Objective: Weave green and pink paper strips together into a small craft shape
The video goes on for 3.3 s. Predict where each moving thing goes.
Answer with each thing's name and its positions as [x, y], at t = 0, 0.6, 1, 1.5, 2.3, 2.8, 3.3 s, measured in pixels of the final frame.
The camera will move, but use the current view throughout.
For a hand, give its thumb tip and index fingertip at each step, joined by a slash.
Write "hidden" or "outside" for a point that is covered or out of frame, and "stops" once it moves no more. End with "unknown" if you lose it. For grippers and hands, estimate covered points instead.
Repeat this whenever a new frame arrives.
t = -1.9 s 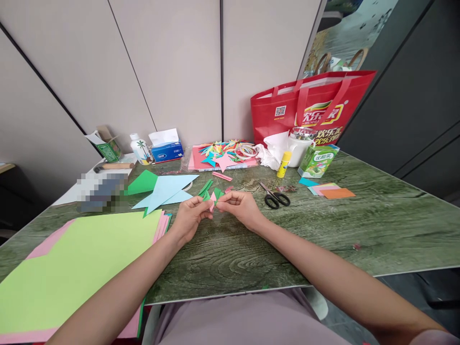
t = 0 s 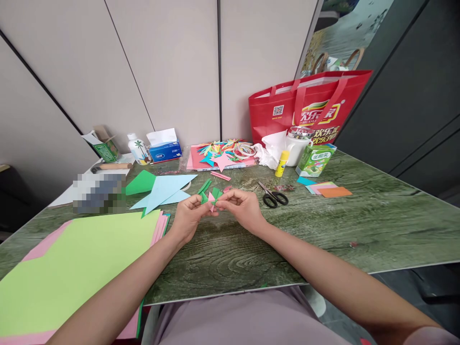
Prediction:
left hand: [216, 204]/[207, 209] [216, 204]/[213, 206] [216, 206]/[216, 208] [217, 206]/[214, 208] [218, 206]/[216, 209] [215, 203]/[213, 205] [217, 204]/[214, 210]

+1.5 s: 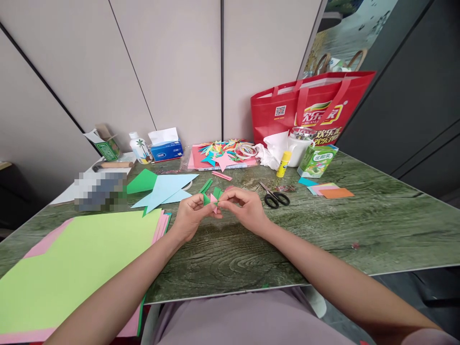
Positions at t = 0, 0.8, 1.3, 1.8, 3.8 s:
left hand: [219, 205]/[215, 207] [220, 205]/[217, 209] [217, 203]/[215, 205] [219, 204]/[216, 209] [169, 173]/[167, 177]
right hand: [219, 203]/[220, 206] [218, 204]/[221, 200] [216, 207]/[218, 204] [219, 204]/[221, 211] [223, 193]/[226, 196]

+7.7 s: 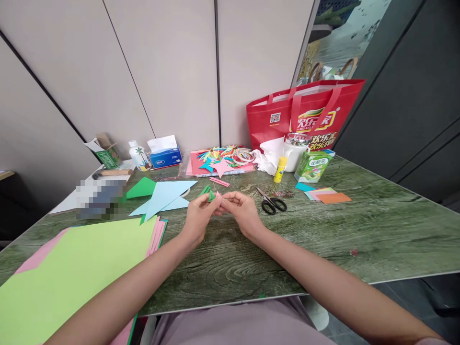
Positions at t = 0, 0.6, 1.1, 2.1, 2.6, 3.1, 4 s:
left hand: [224, 198]/[223, 202] [222, 200]/[225, 205] [217, 199]/[217, 206] [217, 202]/[215, 211] [217, 203]/[216, 210] [218, 202]/[216, 208] [218, 202]/[218, 206]

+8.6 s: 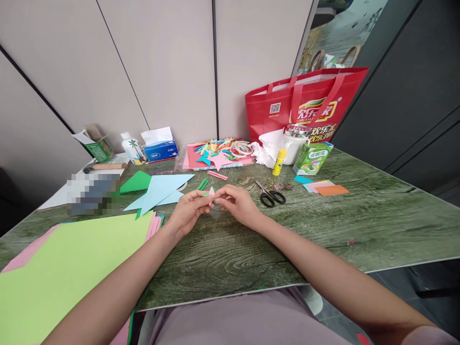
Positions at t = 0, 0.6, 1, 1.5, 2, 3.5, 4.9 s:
right hand: [215, 201]/[212, 200] [217, 198]/[217, 196] [216, 199]/[220, 192] [217, 198]/[217, 196] [215, 201]/[217, 202] [215, 200]/[219, 199] [216, 200]/[219, 198]

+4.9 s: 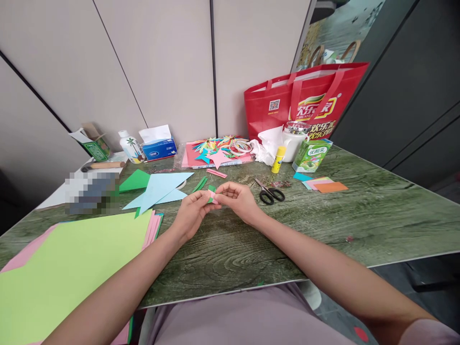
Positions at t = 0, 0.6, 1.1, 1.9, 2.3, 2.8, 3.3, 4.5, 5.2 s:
left hand: [216, 194]/[215, 198] [213, 191]/[214, 195] [217, 196]/[215, 196] [219, 199]/[216, 189] [217, 197]/[216, 184] [221, 198]/[218, 191] [215, 193]/[214, 198] [216, 193]/[216, 195] [215, 194]/[214, 189]

